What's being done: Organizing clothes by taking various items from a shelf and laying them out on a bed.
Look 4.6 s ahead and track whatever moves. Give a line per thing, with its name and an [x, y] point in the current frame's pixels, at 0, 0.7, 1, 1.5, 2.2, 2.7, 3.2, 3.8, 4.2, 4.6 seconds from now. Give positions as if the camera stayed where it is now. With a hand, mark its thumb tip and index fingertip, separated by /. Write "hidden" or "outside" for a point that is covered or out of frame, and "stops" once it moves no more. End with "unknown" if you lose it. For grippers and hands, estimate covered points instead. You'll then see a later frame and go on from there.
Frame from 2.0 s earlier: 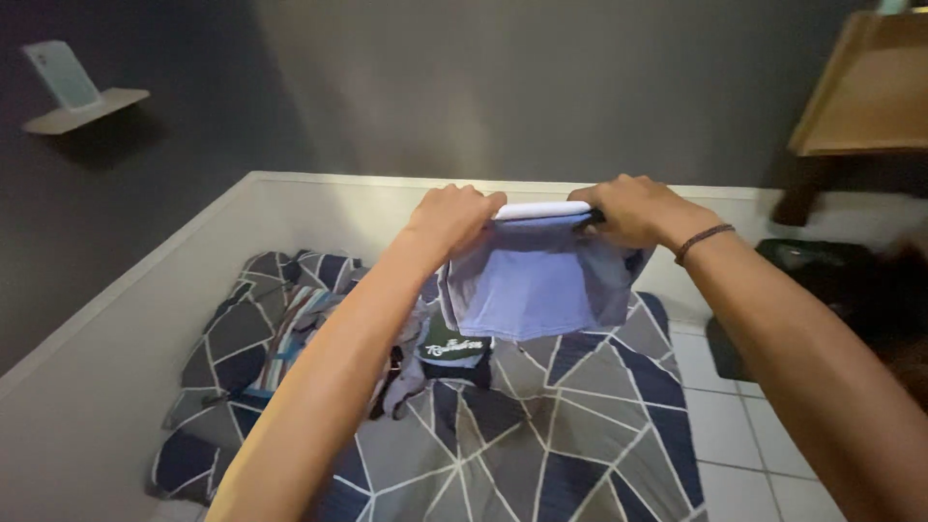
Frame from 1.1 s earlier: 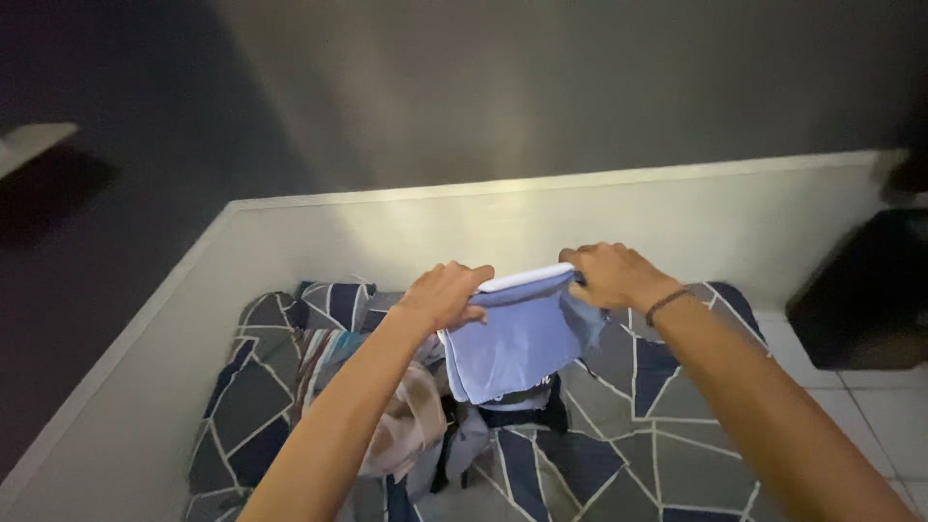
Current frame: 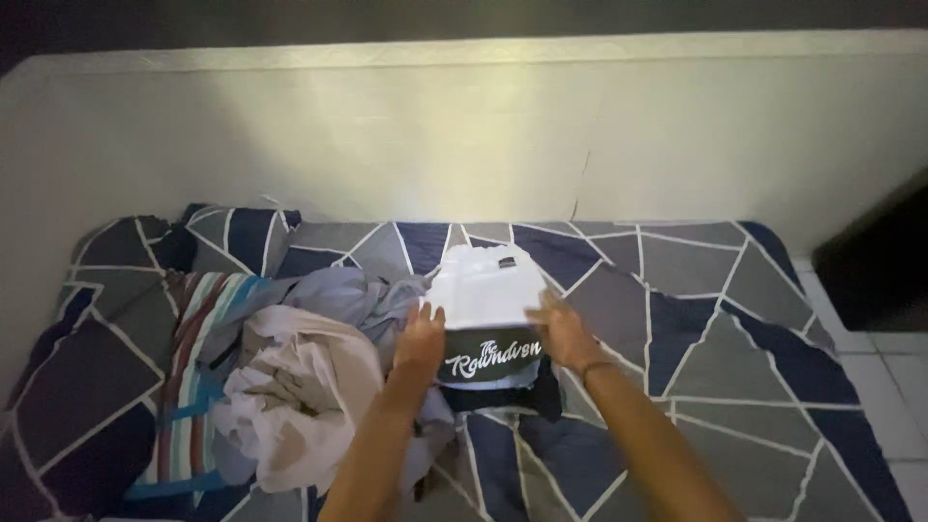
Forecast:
folded white and light blue shirts: [487, 290] [498, 343] [498, 343] [498, 343] hidden hidden hidden hidden hidden hidden
left hand: [436, 329]/[438, 309] [483, 390]/[485, 336] [523, 406]/[531, 332] outside unknown
right hand: [545, 318]/[527, 301] [580, 361]/[579, 316] [672, 343]/[651, 284] outside unknown

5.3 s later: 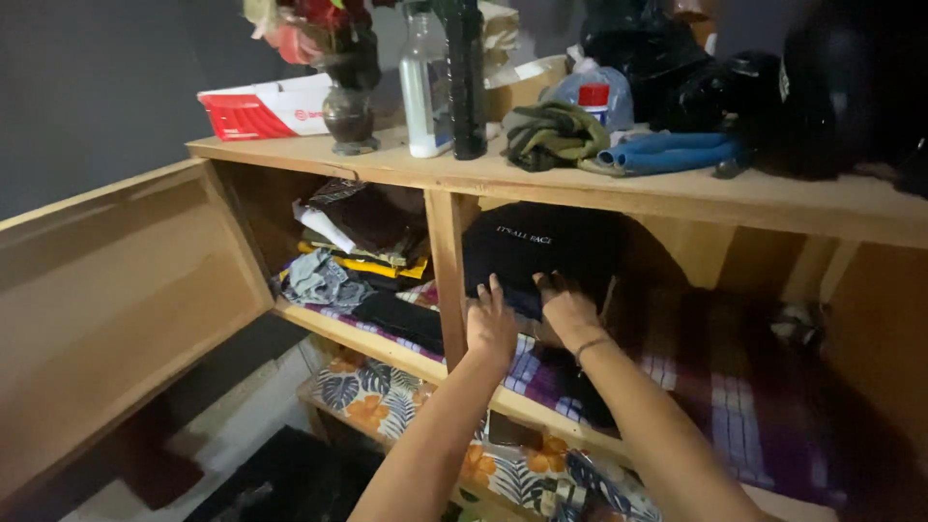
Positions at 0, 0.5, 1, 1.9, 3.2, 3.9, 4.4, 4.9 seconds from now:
left hand: [507, 317]/[497, 300] [503, 283]/[499, 269] [488, 276]/[491, 251] [499, 276]/[501, 262] [500, 269]/[500, 262] [517, 263]/[525, 240] [500, 267]/[499, 244] [520, 264]/[518, 225]
right hand: [528, 319]/[536, 270] [561, 272]/[546, 257] [551, 256]/[548, 247] [536, 279]/[552, 265] [541, 283]/[548, 270] [558, 270]/[560, 263] [545, 306]/[555, 283] [542, 284]/[560, 263]

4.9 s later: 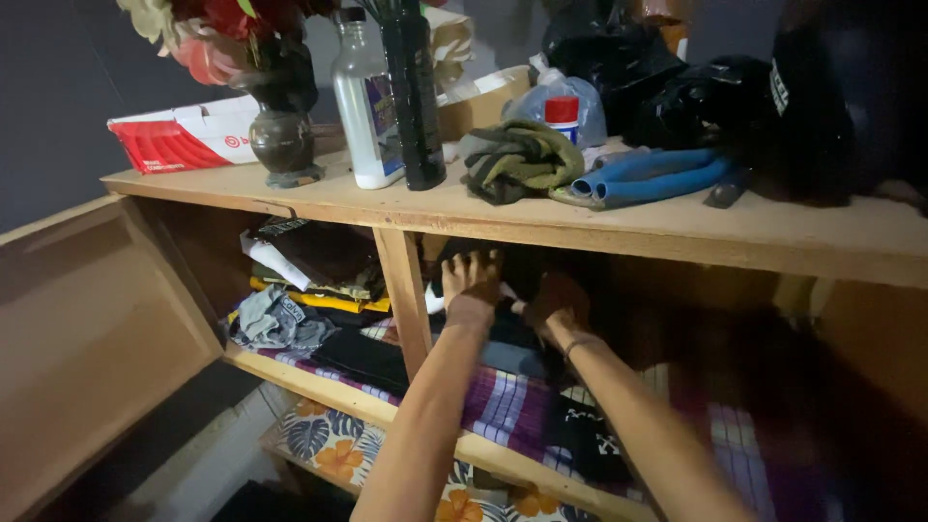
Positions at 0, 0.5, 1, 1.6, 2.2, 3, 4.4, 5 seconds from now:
black lettered shirt and white shirt bundle: [515, 278] [542, 278] [583, 322] [605, 407] outside hidden hidden hidden
left hand: [497, 291]/[493, 248] [508, 268]/[518, 240] [526, 297]/[538, 279] [516, 330]/[537, 303] [531, 423]/[587, 349] unknown
right hand: [522, 312]/[540, 287] [584, 280]/[577, 229] [633, 312]/[603, 277] [653, 328]/[615, 286] [780, 361]/[717, 321] unknown

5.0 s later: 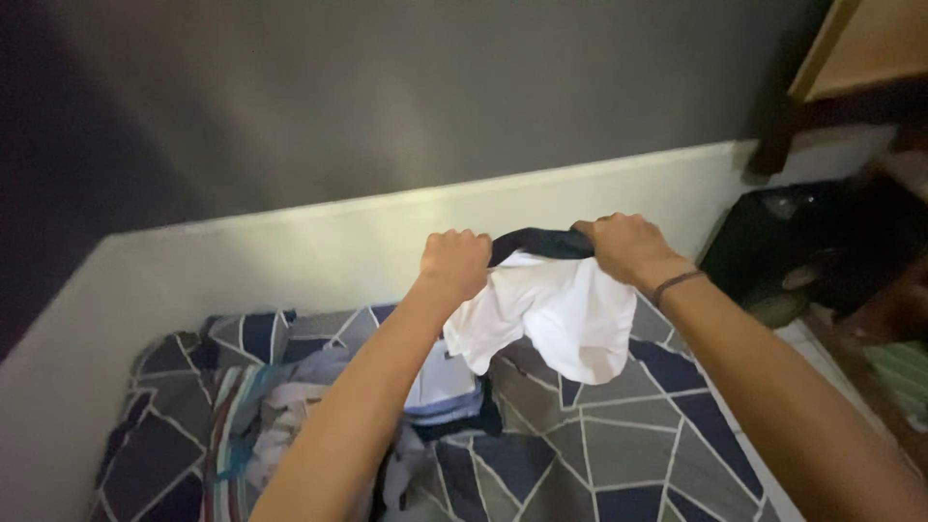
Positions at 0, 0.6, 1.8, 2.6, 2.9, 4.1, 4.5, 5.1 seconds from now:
black lettered shirt and white shirt bundle: [544, 297] [557, 369] [532, 369] [555, 384] [555, 384] hidden hidden hidden
left hand: [481, 265]/[475, 256] [512, 352]/[508, 348] [512, 394]/[506, 366] [594, 305]/[616, 262] [726, 298]/[763, 241] outside outside outside
right hand: [603, 242]/[575, 232] [592, 337]/[574, 331] [570, 376]/[563, 352] [683, 299]/[668, 241] [852, 317]/[840, 221] unknown

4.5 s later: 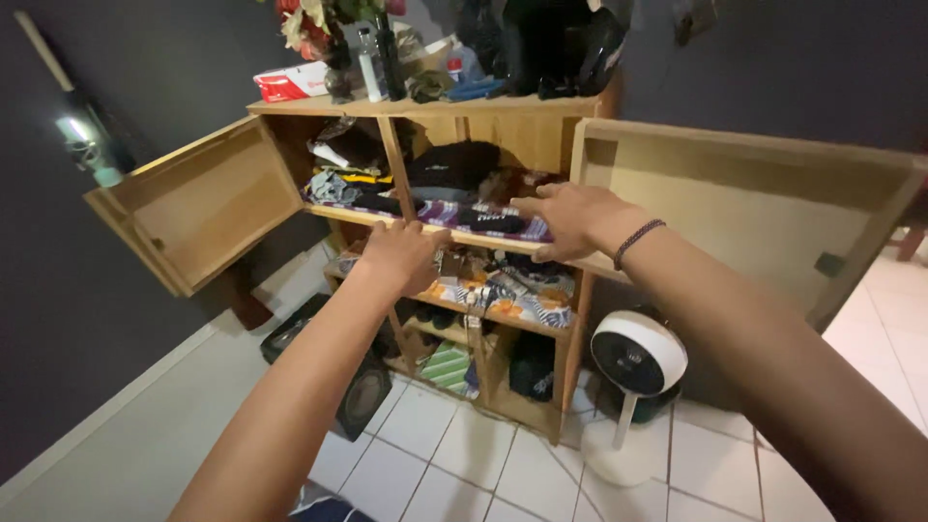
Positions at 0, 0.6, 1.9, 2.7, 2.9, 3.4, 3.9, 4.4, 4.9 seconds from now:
black New Balance shirt: [454, 164] [454, 164] [454, 164] [459, 159] [458, 162] [462, 161] [461, 161] [467, 163] [476, 164]
left hand: [433, 274]/[445, 230] [450, 226]/[455, 187] [432, 189]/[436, 178] [442, 199]/[438, 186] [443, 194]/[438, 183] [449, 187]/[445, 173] [451, 182]/[449, 167] [447, 164]/[446, 149] [453, 159]/[455, 153]
right hand: [538, 261]/[514, 202] [542, 202]/[512, 161] [470, 185]/[464, 156] [456, 176]/[461, 170] [468, 165]/[478, 159] [459, 179]/[469, 166] [468, 184]/[471, 158] [476, 138]/[480, 138] [501, 162]/[491, 148]

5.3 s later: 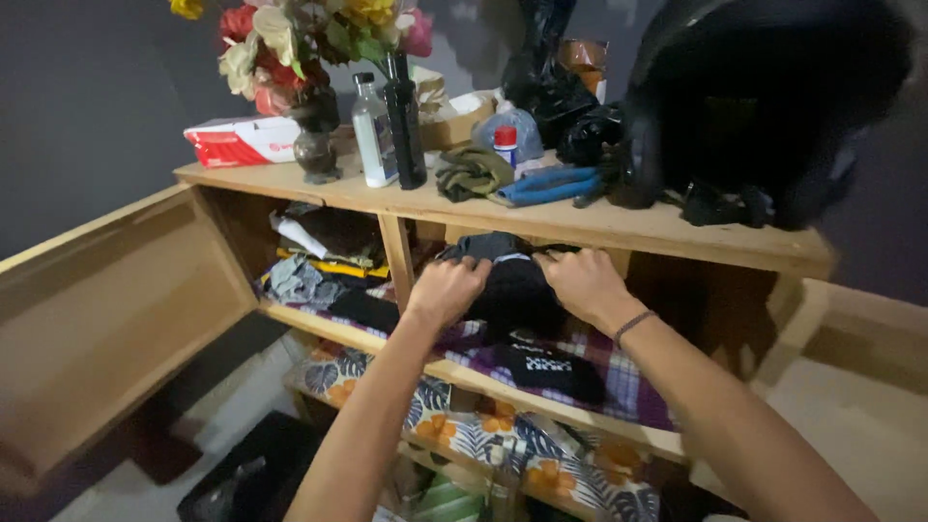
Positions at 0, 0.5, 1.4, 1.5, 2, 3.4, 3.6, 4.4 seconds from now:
black New Balance shirt: [512, 290] [526, 373] outside outside hidden hidden hidden outside
left hand: [471, 282]/[477, 270] [464, 340]/[476, 317] outside outside unknown
right hand: [550, 271]/[539, 258] [580, 333]/[566, 313] outside outside unknown

